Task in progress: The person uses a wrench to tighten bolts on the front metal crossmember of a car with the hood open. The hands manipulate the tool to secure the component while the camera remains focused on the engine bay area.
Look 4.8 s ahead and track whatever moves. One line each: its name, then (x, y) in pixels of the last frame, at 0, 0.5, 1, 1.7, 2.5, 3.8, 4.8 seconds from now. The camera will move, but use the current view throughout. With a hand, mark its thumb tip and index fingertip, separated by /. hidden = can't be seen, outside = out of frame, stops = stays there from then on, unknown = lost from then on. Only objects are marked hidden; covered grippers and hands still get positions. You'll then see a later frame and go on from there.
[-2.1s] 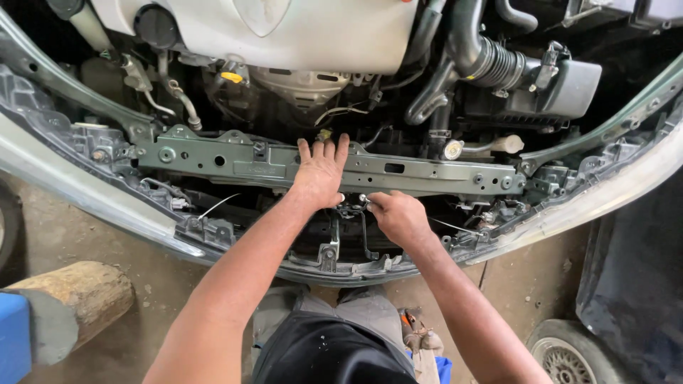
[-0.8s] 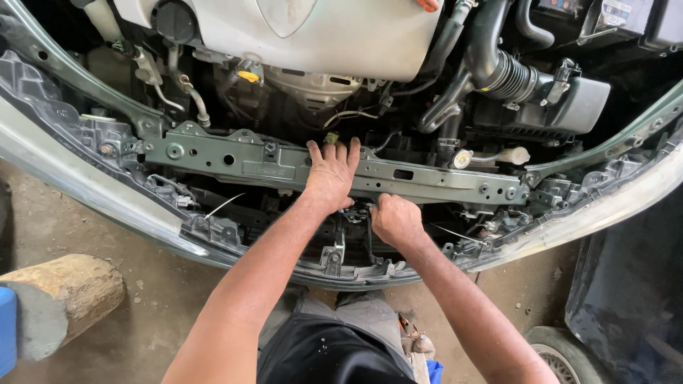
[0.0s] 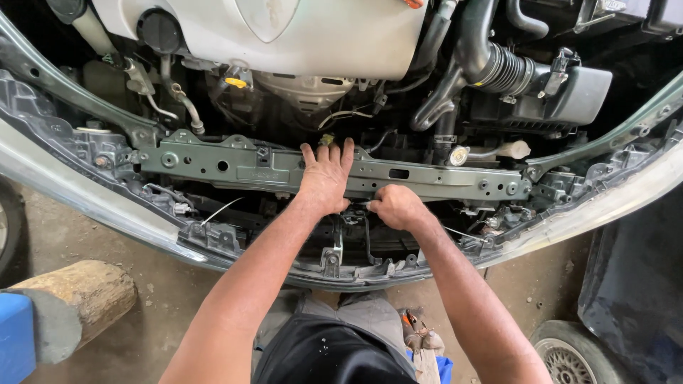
right hand: (369, 206)/(382, 207) (365, 208)/(375, 213) (363, 208)/(367, 215) (380, 203)/(370, 210) (383, 206)/(372, 212) (380, 216)/(378, 208) (369, 213)/(371, 220)

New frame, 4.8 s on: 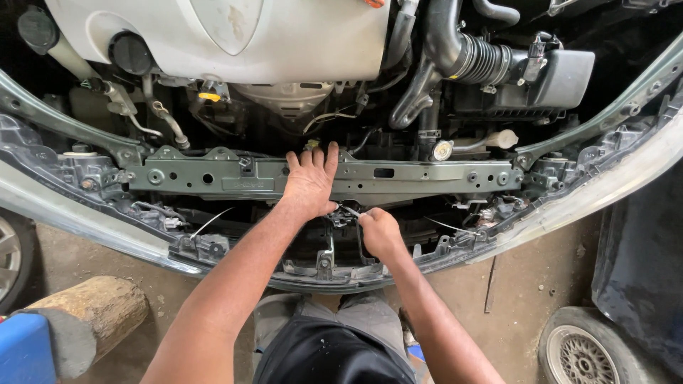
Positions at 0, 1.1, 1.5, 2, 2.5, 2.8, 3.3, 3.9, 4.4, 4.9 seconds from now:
small silver wrench: (355, 213) (359, 210) (356, 214) (346, 215) (336, 215) (343, 215) (359, 214) (358, 215) (347, 215) (342, 216)
right hand: (363, 215)/(365, 222) (374, 206)/(367, 213) (367, 215)/(359, 220) (349, 221)/(349, 225) (332, 215)/(335, 229) (349, 215)/(348, 223) (370, 208)/(365, 218) (370, 214)/(361, 221) (350, 221)/(348, 230) (343, 222)/(346, 232)

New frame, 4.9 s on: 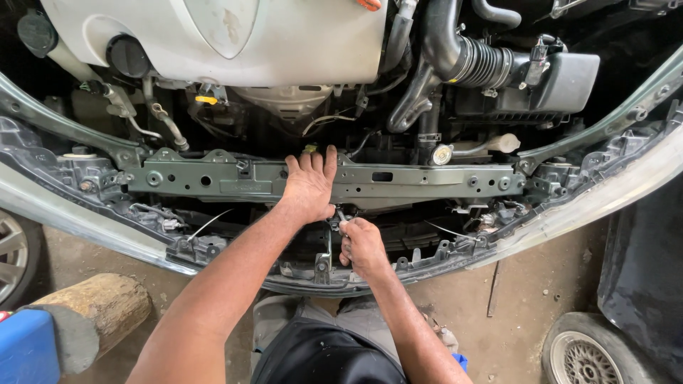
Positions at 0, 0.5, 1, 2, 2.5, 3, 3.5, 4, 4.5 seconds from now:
small silver wrench: (341, 217) (359, 215) (360, 211) (359, 208) (360, 212) (356, 212) (352, 215) (352, 216) (346, 217)
right hand: (342, 223)/(346, 233) (369, 211)/(366, 221) (370, 210)/(363, 219) (372, 208)/(367, 208) (370, 212)/(366, 212) (364, 219)/(359, 208) (359, 221)/(353, 211) (361, 221)/(357, 212) (352, 227)/(351, 217)

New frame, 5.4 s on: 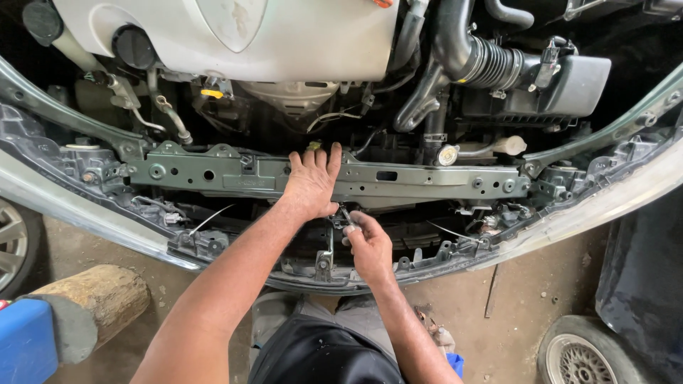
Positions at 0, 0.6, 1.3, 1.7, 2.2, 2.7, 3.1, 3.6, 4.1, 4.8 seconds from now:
small silver wrench: (348, 218) (354, 219) (363, 215) (364, 214) (356, 218) (345, 220) (346, 219) (356, 215) stops
right hand: (349, 229)/(351, 215) (365, 226)/(359, 235) (377, 215)/(373, 226) (383, 212)/(380, 224) (365, 219)/(359, 229) (343, 230)/(346, 239) (346, 228)/(350, 238) (366, 219)/(364, 227) (383, 212)/(378, 221) (375, 210)/(367, 222)

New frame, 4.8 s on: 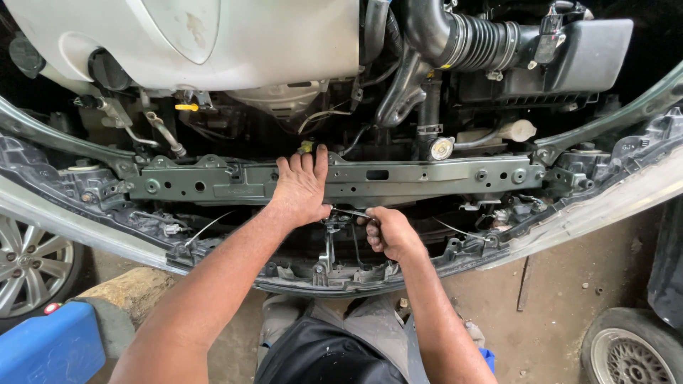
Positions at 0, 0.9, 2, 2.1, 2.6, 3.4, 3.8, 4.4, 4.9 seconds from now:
small silver wrench: (357, 214) (351, 220) (339, 221) (341, 221) (357, 214) (354, 211) (348, 214) stops
right hand: (371, 209)/(364, 222) (359, 226)/(354, 230) (344, 231)/(340, 237) (347, 229)/(343, 235) (372, 214)/(366, 223) (358, 216)/(370, 217) (353, 222)/(364, 225) (360, 214)/(372, 216) (354, 218)/(366, 222)

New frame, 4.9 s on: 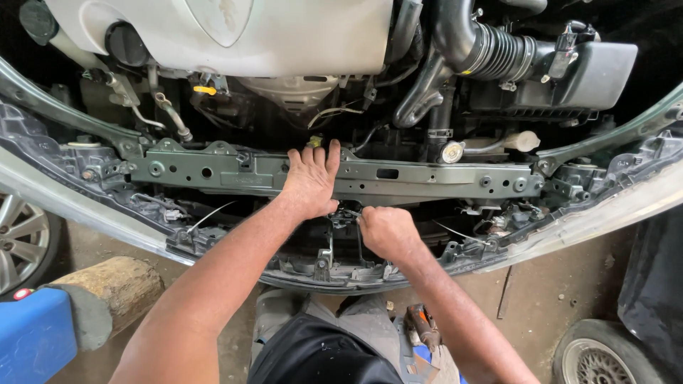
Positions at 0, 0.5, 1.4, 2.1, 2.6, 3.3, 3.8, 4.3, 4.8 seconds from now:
right hand: (359, 218)/(370, 223) (346, 225)/(356, 231) (353, 226)/(349, 235) (357, 222)/(357, 230) (363, 219)/(364, 229) (362, 222)/(364, 227) (352, 216)/(361, 220) (359, 214)/(366, 223) (358, 213)/(365, 221)

